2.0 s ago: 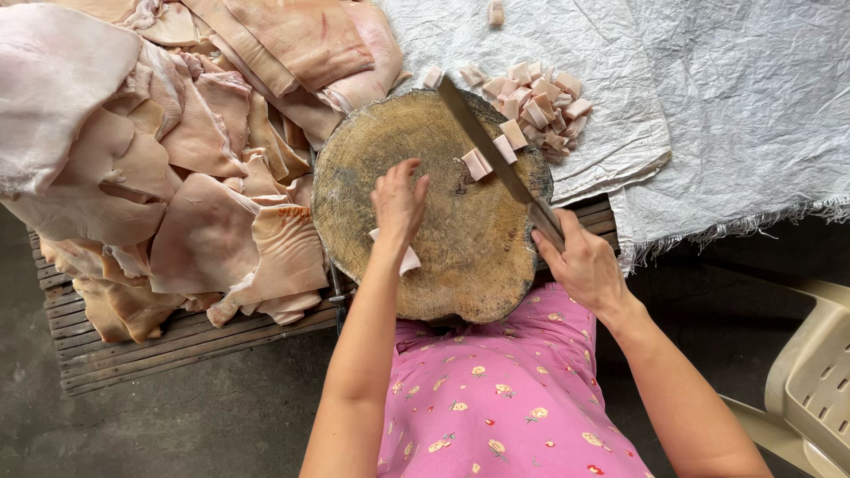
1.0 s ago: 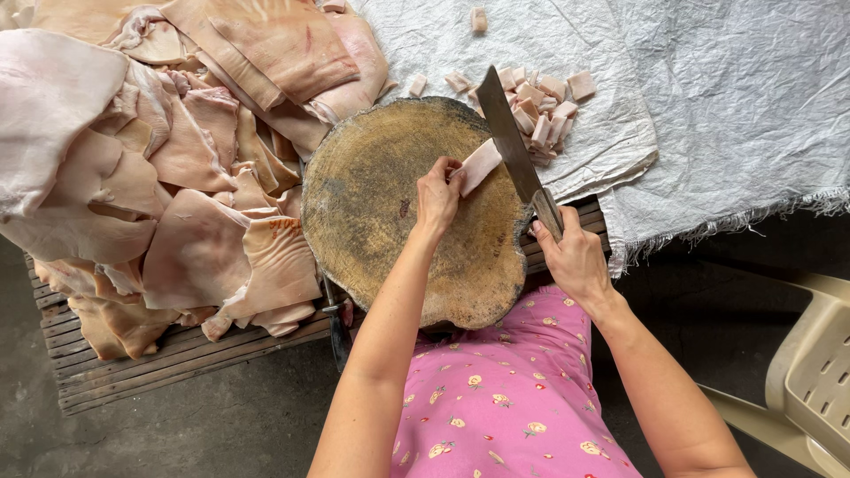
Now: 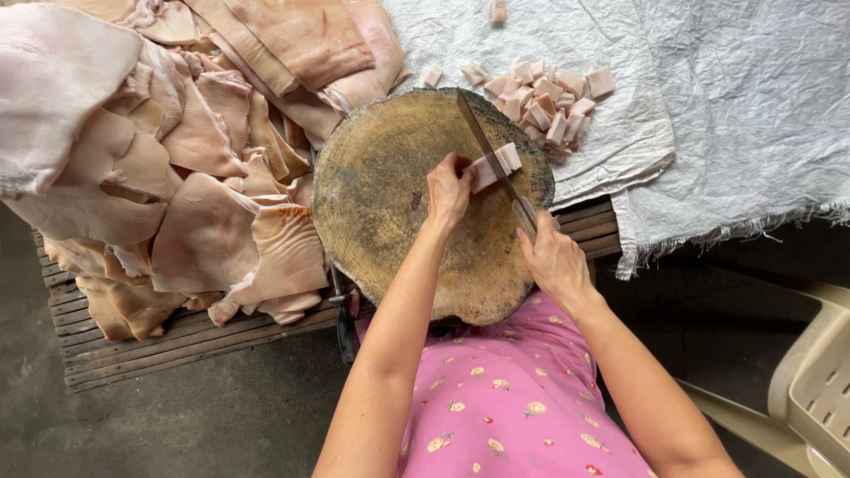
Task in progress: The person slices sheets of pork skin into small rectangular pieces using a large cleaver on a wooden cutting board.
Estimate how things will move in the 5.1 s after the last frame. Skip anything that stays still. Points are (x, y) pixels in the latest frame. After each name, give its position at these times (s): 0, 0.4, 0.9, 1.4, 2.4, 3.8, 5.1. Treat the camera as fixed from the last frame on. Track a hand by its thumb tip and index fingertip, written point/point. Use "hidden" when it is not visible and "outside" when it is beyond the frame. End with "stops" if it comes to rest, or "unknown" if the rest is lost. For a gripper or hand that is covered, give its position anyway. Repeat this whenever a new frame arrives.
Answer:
large metal cleaver: (494, 159) (524, 98) (502, 130) (513, 202) (377, 205) (426, 214) (365, 237)
short pork skin strip: (490, 167) (494, 170) (483, 184) (493, 160) hidden hidden hidden
wrinkled pork skin sheet: (283, 255) (283, 255) (283, 255) (283, 255) (319, 218) (446, 189) (431, 200)
left hand: (466, 168)/(468, 163) (471, 170)/(468, 159) (481, 183)/(476, 176) (382, 190)/(379, 177) (335, 227)/(320, 215) (364, 210)/(372, 198) (338, 286)/(338, 278)
right hand: (520, 225)/(539, 213) (548, 211)/(565, 195) (527, 213)/(542, 211) (560, 259)/(574, 243) (416, 268)/(432, 263) (466, 282)/(480, 267) (421, 279)/(432, 260)

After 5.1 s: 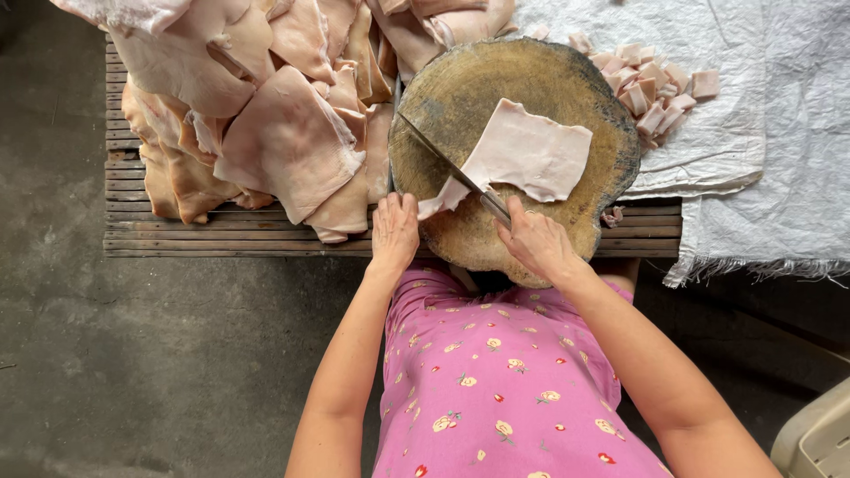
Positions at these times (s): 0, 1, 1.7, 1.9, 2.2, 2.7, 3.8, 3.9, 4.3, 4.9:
large metal cleaver: (454, 170) (559, 171) (659, 75) (643, 41) (637, 94) (622, 99) (612, 94) (610, 104) (659, 41) (633, 56)
wrinkled pork skin sheet: (526, 153) (508, 149) (458, 168) stops
left hand: (407, 214)/(409, 207) (488, 96)/(486, 82) (546, 126)/(542, 115) (549, 127)/(542, 114) (549, 122)/(534, 119) (561, 124)/(552, 121) (570, 126)/(563, 123) (568, 125)/(561, 120) (554, 117)/(551, 105) (561, 127)/(558, 115)
right hand: (498, 225)/(513, 210) (571, 231)/(588, 223) (654, 183)/(668, 177) (633, 159)/(648, 156) (643, 176)/(658, 174) (623, 182)/(635, 186) (616, 172)/(632, 168) (614, 182)/(633, 180) (643, 159)/(657, 153) (637, 161)/(652, 154)

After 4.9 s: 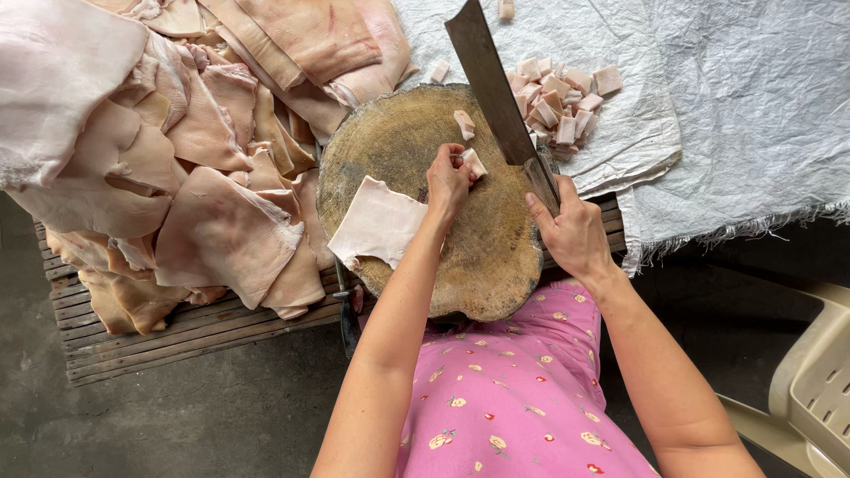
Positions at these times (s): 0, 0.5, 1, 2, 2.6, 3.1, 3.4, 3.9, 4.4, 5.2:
large metal cleaver: (495, 100) (518, 140) (540, 145) (489, 116) (475, 135) (522, 104) (500, 136) (491, 122) (468, 145) (474, 173)
wrinkled pork skin sheet: (377, 226) (391, 233) (424, 235) (462, 189) (461, 193) (454, 200) (453, 199) (460, 192) (457, 194) (447, 201)
left hand: (467, 163)/(463, 151) (364, 212)/(337, 184) (410, 218)/(416, 205) (428, 190)/(419, 188) (424, 193)/(431, 179) (421, 194)/(420, 184) (420, 194)/(418, 184) (429, 183)/(426, 171) (433, 182)/(433, 170) (421, 192)/(420, 179)
right hand: (528, 198)/(545, 183) (550, 204)/(568, 199) (550, 230)/(567, 225) (528, 222)/(543, 206) (502, 205)/(521, 200) (532, 185)/(544, 180) (514, 237)/(531, 226) (527, 225)/(547, 207) (498, 216)/(517, 202) (500, 240)/(517, 231)

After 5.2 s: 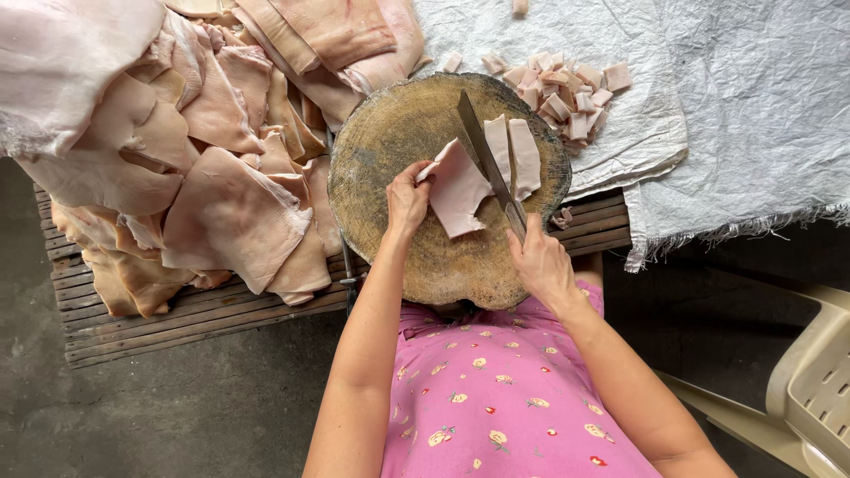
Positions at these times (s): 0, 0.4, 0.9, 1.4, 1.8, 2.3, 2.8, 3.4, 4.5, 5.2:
large metal cleaver: (486, 159) (498, 106) (456, 150) (459, 112) (466, 111) (479, 141) (438, 171) (453, 115) (565, 154) (556, 154)
wrinkled pork skin sheet: (457, 187) (459, 184) (455, 187) (448, 192) (444, 193) (452, 190) (448, 198) (445, 202) (399, 176) (399, 176)
pale pork skin strip: (525, 158) (525, 158) (525, 158) (525, 158) (525, 158) (525, 158) (525, 158) (525, 158) (525, 158) (493, 173)
pale pork skin strip: hidden hidden hidden hidden (466, 161) (466, 161) (466, 161) hidden (463, 133) (434, 161)
left hand: (431, 179)/(431, 166) (433, 165)/(432, 158) (428, 168)/(428, 154) (422, 183)/(428, 161) (415, 188)/(424, 166) (433, 172)/(429, 156) (412, 164)/(404, 147) (433, 188)/(430, 176) (494, 149)/(502, 143) (482, 157)/(464, 134)
right hand: (510, 226)/(526, 218) (525, 209)/(541, 195) (481, 217)/(500, 209) (487, 175)/(498, 175) (497, 217)/(512, 206) (506, 223)/(522, 212) (481, 224)/(496, 208) (487, 195)/(503, 186) (567, 233)/(580, 233) (560, 240)/(575, 226)

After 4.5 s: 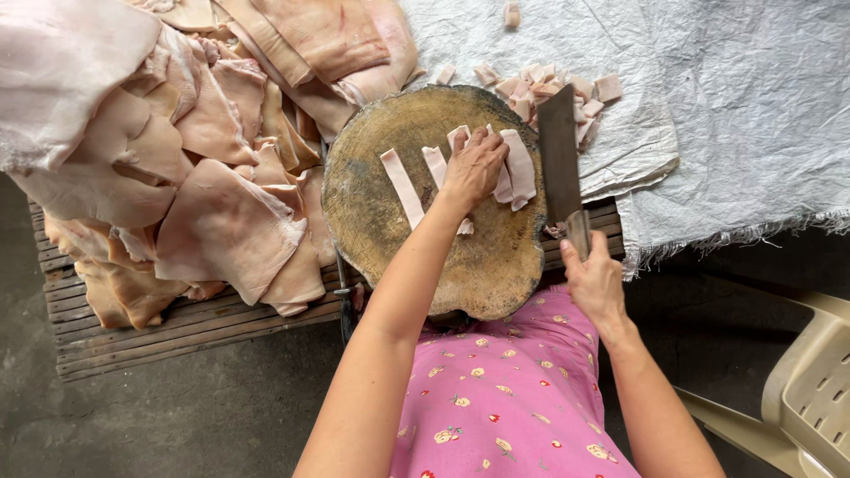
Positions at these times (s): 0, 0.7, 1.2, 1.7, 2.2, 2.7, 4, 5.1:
large metal cleaver: (562, 162) (552, 162) (556, 171) (522, 122) (540, 80) (528, 93) (570, 131) (541, 98)
pale pork skin strip: (519, 167) (490, 182) (523, 149) (505, 160) (500, 159) (498, 160) hidden hidden
pale pork skin strip: (502, 181) (502, 181) (502, 181) (502, 181) (502, 181) (502, 181) (505, 180) (499, 157)
pale pork skin strip: (460, 143) (431, 172) stops
left hand: (491, 156)/(500, 150) (480, 164)/(462, 141) (484, 146)/(480, 143) (476, 171)/(469, 169) (477, 169)/(473, 167) (478, 169)/(475, 163) (482, 180)/(476, 180) (476, 163)/(469, 161)
right hand: (565, 240)/(577, 240) (557, 247)/(573, 233) (552, 245)/(568, 237) (536, 209)/(553, 198) (541, 195)/(557, 182) (545, 203)/(560, 191) (577, 217)/(592, 211) (559, 200)/(574, 187)

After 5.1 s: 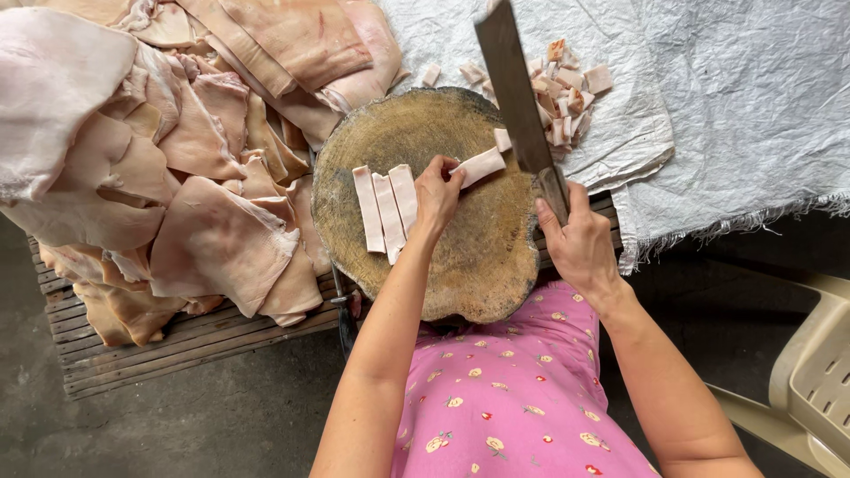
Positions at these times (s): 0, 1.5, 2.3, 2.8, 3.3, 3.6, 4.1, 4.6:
large metal cleaver: (518, 104) (507, 224) (538, 145) (497, 134) (490, 100) (498, 133) (478, 134) (496, 218)
pale pork skin strip: (404, 198) (419, 221) (478, 153) (470, 161) (478, 157) stops
pale pork skin strip: (388, 216) (388, 216) (388, 216) (388, 216) (388, 216) (388, 216) (388, 216) (391, 239)
left hand: (460, 170)/(454, 167) (417, 193)/(402, 176) (454, 164)/(448, 159) (451, 161)/(447, 155) (460, 162)/(457, 157) (460, 162)/(458, 155) (461, 164)/(458, 159) (399, 202)/(390, 167)
right hand: (543, 208)/(559, 193) (551, 277)/(566, 255) (550, 219)/(566, 214) (521, 202)/(539, 197) (516, 200)/(533, 191) (525, 212)/(541, 203) (508, 210)/(525, 205) (543, 272)/(557, 250)

